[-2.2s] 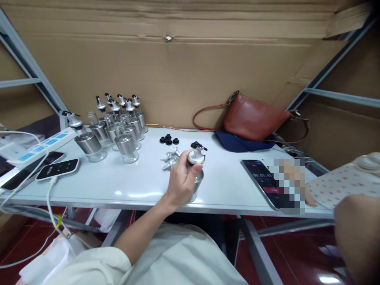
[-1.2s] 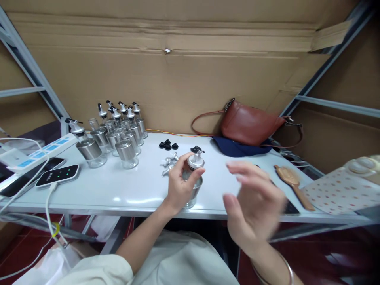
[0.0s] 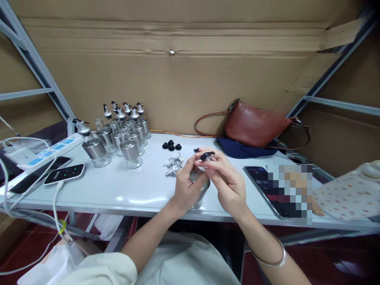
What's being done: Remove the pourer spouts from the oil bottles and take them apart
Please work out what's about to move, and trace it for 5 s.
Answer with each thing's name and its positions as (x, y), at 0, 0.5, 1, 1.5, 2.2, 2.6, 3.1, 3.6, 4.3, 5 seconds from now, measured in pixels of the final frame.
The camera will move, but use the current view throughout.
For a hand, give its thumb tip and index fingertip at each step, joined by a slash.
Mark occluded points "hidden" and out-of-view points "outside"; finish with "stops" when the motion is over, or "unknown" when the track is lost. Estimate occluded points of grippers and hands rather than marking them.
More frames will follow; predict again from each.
glass oil bottle with steel sleeve: (199, 185) (200, 185) (113, 163) (113, 153) stops
silver pourer spout: (203, 162) (233, 149) (207, 171) (195, 183) (198, 181) (197, 175) (196, 176) (194, 185) (193, 189) (193, 195)
black spout flip lever: (207, 156) (242, 133) (208, 163) (193, 173) (194, 169) (195, 166) (195, 166) (194, 176) (194, 179) (194, 184)
black ribbed rubber stopper: hidden (228, 158) (205, 179) (196, 189) (197, 187) hidden hidden hidden hidden hidden
left hand: (209, 170)/(205, 155) (209, 174)/(200, 162) (100, 136)/(88, 134) (106, 134)/(100, 131) (203, 173)/(197, 167) (201, 178)/(197, 180) (201, 179)/(195, 177) (205, 194)/(193, 196) (203, 205)/(192, 201) (203, 212)/(191, 204)
right hand: (208, 169)/(195, 166) (234, 162)/(237, 135) (207, 182)/(201, 167) (195, 191)/(187, 183) (193, 188)/(205, 178) (194, 187)/(202, 170) (205, 179)/(202, 173) (199, 183)/(192, 172) (196, 188)/(189, 172) (200, 192)/(190, 177)

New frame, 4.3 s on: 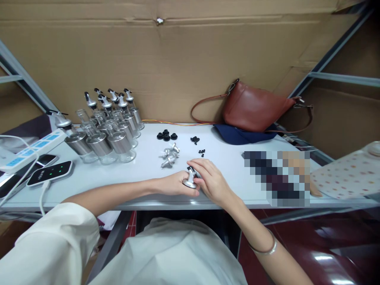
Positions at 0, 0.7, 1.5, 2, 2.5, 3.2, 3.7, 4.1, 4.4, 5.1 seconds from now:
silver pourer spout: (190, 180) (190, 186) (190, 190) (189, 192) (188, 182) stops
black spout flip lever: (191, 170) (191, 175) (192, 179) (192, 183) (192, 172) (191, 170) (191, 171) stops
left hand: (201, 196)/(190, 192) (201, 204)/(189, 196) (200, 208)/(185, 197) (198, 219)/(186, 203) (199, 196)/(185, 187) (195, 192)/(193, 191) (198, 192)/(192, 190) (197, 193)/(192, 191) (197, 193)/(191, 191) (203, 202)/(185, 188)
right hand: (193, 180)/(185, 163) (197, 183)/(186, 168) (197, 188)/(185, 170) (196, 191)/(186, 178) (186, 180)/(191, 173) (191, 173)/(190, 173) (193, 174)/(190, 174) (195, 173)/(189, 174) (196, 173)/(188, 174) (190, 185)/(190, 175)

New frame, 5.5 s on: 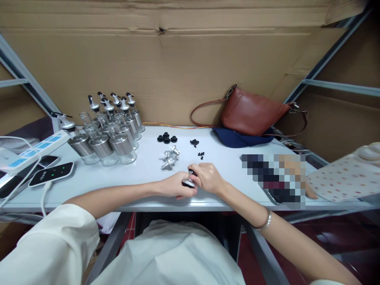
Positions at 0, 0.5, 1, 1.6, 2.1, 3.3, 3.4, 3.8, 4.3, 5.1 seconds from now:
silver pourer spout: (189, 181) (191, 198) (191, 187) (187, 174) (189, 173) (185, 171) (185, 172) (187, 177) stops
black spout flip lever: (192, 172) (196, 171) (201, 145) stops
small black spout tip: hidden (197, 189) (193, 176) (188, 164) hidden (191, 165) (191, 167) (194, 173) (194, 174) (209, 158)
left hand: (193, 196)/(191, 195) (191, 206)/(195, 202) (199, 200)/(196, 195) (201, 184)/(187, 172) (198, 180)/(189, 168) (198, 179)/(188, 170) (198, 180)/(190, 172) (196, 186)/(189, 182) (195, 186)/(189, 184) (198, 184)/(190, 181)
right hand: (189, 177)/(188, 174) (200, 165)/(190, 174) (200, 139)/(201, 144) (199, 151)/(194, 150) (195, 177)/(190, 174) (199, 171)/(196, 171) (200, 171)/(196, 170) (195, 174)/(193, 174) (196, 174)/(191, 181) (210, 157)/(207, 156)

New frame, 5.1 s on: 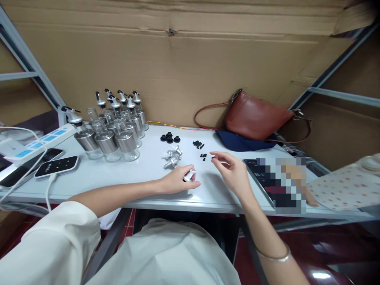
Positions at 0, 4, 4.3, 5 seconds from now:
silver pourer spout: (189, 177) (204, 173) (196, 174) (193, 175)
right hand: (213, 159)/(210, 157) (200, 170)/(195, 172) (194, 172)/(189, 173) (194, 169)/(196, 179)

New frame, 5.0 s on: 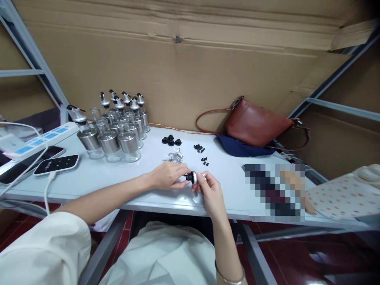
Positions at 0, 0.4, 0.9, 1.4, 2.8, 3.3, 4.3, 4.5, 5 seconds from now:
silver pourer spout: (195, 178) (191, 178) (191, 177) (191, 178) (180, 171) (177, 168) stops
black ribbed rubber stopper: (189, 177) (186, 176) (188, 174) (188, 175) (164, 143) stops
left hand: (188, 181)/(189, 174) (188, 181)/(185, 175) (186, 170)/(182, 175) (188, 170)/(180, 176) (164, 144)/(166, 143) (178, 153)/(183, 154) (178, 154)/(180, 154) (176, 150)/(179, 146) (89, 119)/(70, 111)
right hand: (196, 173)/(197, 183) (193, 175)/(194, 187) (192, 180)/(188, 183) (191, 181)/(188, 184) (187, 174)/(182, 167) (179, 176)/(179, 167) (180, 178)/(180, 165) (181, 177)/(183, 163) (185, 174)/(185, 164)

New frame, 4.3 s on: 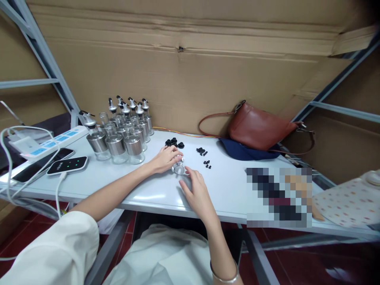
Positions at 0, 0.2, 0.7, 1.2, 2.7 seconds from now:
steel-sleeved oil bottle with pourer: (97, 142) (97, 142) (97, 141) hidden (122, 146)
left hand: (181, 156)/(183, 157) (179, 153)/(182, 149) (98, 123)/(81, 116) unknown

